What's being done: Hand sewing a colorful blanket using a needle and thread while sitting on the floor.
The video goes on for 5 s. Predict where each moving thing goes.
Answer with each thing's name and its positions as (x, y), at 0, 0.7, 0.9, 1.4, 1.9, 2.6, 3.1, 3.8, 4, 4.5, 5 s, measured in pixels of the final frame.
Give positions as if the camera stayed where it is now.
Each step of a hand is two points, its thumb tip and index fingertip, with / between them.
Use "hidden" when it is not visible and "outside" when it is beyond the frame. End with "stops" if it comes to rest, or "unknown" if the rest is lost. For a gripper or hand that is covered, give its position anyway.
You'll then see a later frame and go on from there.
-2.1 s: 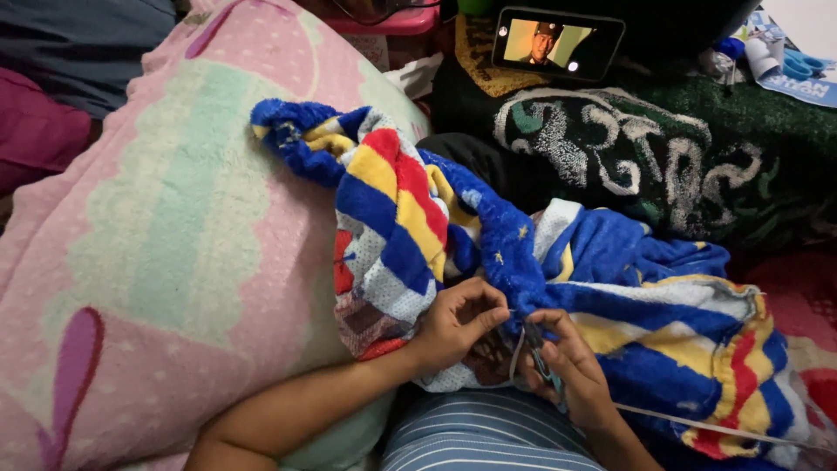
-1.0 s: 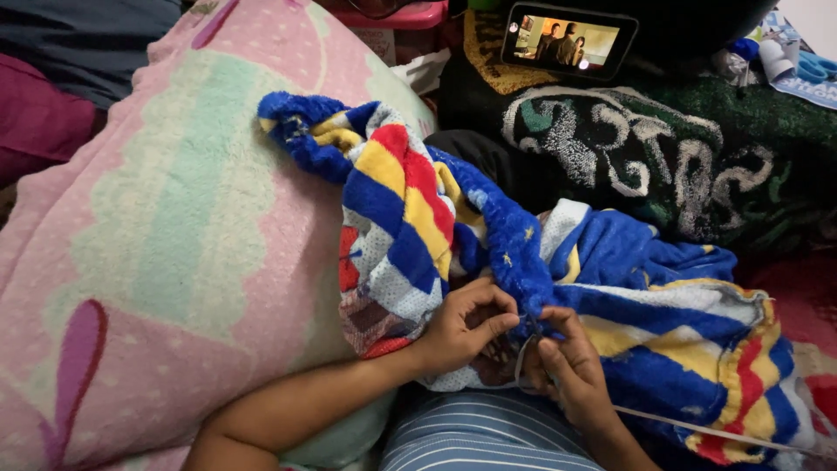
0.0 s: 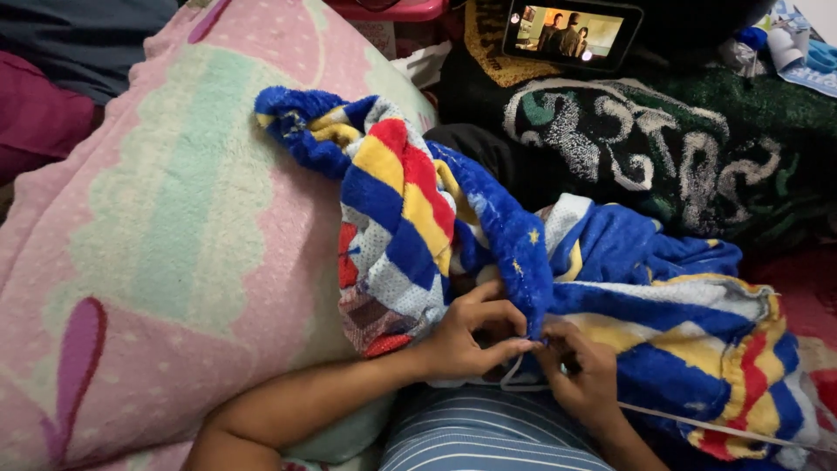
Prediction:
small thread snips with teal handle: (565, 364) (573, 367) (575, 345) (544, 362) (549, 363) (568, 361) (568, 335) (548, 358) (548, 358) (550, 359) (544, 353)
left hand: (526, 348)/(522, 338) (518, 353)/(513, 344) (516, 331)/(509, 326) (511, 321)/(511, 319) (509, 315)/(511, 317) (527, 360)/(520, 340) (517, 334)/(514, 327) (512, 321)/(512, 319) stops
right hand: (537, 353)/(542, 335) (543, 362)/(542, 343) (573, 362)/(557, 323) (549, 347)/(534, 324) (558, 338)/(539, 319) (537, 347)/(544, 333) (546, 344)/(543, 321) (552, 348)/(535, 329) (552, 347)/(536, 326) (550, 346)/(539, 326) (545, 343)/(539, 325)

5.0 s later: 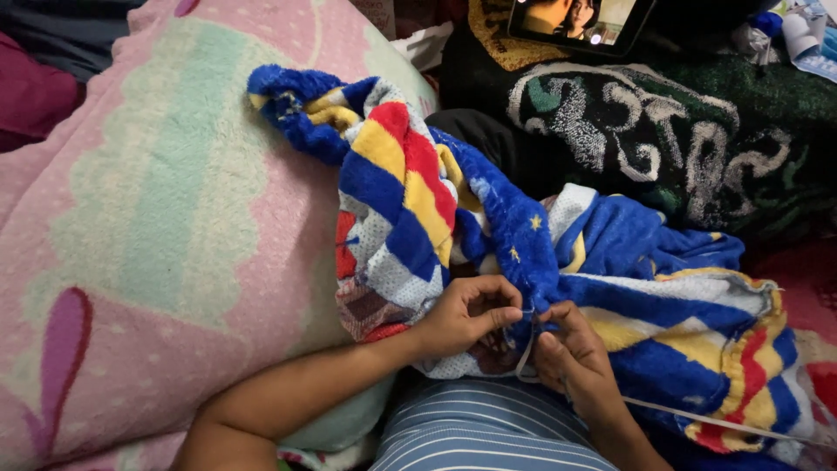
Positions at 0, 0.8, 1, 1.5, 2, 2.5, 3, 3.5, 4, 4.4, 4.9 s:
small thread snips with teal handle: (544, 345) (567, 354) (567, 354) (577, 355) (547, 354) (548, 355) (544, 346) (578, 354) (565, 355) (571, 356) (559, 354)
left hand: (517, 317)/(519, 314) (528, 351)/(518, 330) (525, 345)/(522, 330) (519, 325)/(511, 320) (517, 315)/(515, 313) (516, 314)/(517, 311) (519, 320)/(519, 317) (522, 339)/(524, 337) (523, 357)/(526, 326) (520, 340)/(520, 329) (517, 324)/(513, 317)
right hand: (546, 335)/(540, 318) (536, 347)/(542, 331) (539, 346)/(543, 332) (583, 365)/(547, 332) (550, 345)/(536, 319) (548, 339)/(533, 317) (545, 334)/(537, 317) (542, 344)/(562, 320) (536, 351)/(542, 342) (540, 347)/(544, 336) (543, 355)/(527, 330)

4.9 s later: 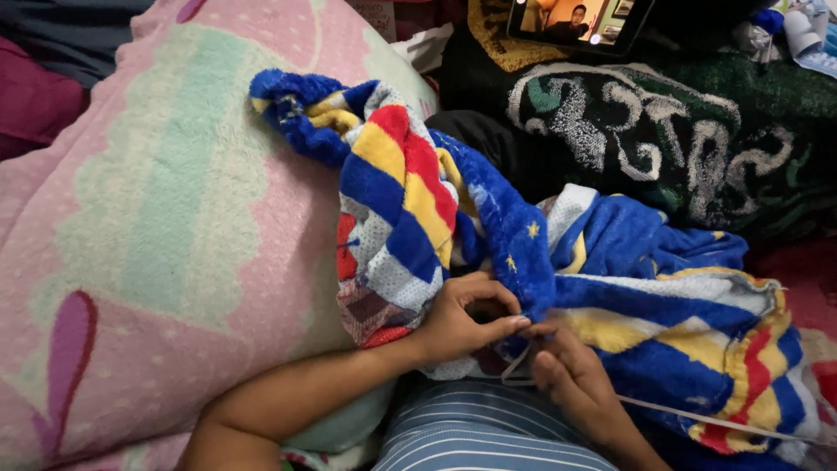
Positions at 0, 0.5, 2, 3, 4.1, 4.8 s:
small thread snips with teal handle: (561, 355) (549, 353) (544, 347) (566, 351) (541, 352) (544, 354)
left hand: (519, 325)/(514, 319) (517, 314)/(517, 311) (519, 321)/(522, 315) (520, 345)/(521, 329) (516, 321)/(511, 314) (515, 322)/(510, 318)
right hand: (545, 357)/(529, 332) (557, 336)/(541, 319) (546, 338)/(540, 319) (537, 345)/(542, 333) (547, 344)/(526, 331) (549, 334)/(534, 314)

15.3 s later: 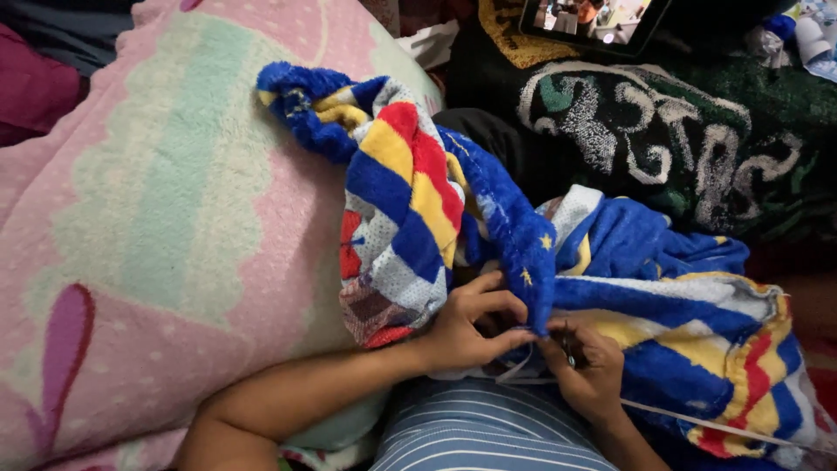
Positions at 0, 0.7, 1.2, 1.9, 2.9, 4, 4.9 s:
small thread snips with teal handle: (570, 351) (577, 345) (543, 353) (547, 352) (544, 347) (543, 347) (571, 349)
left hand: (530, 338)/(522, 324) (518, 321)/(512, 315) (517, 314)/(516, 307) (517, 309)/(513, 303) (518, 313)/(518, 307) (516, 310)/(513, 304) (524, 331)/(525, 318)
right hand: (542, 346)/(545, 327) (579, 362)/(558, 320) (545, 338)/(521, 324) (554, 334)/(525, 319) (545, 336)/(527, 317) (546, 341)/(530, 320) (541, 343)/(545, 332)

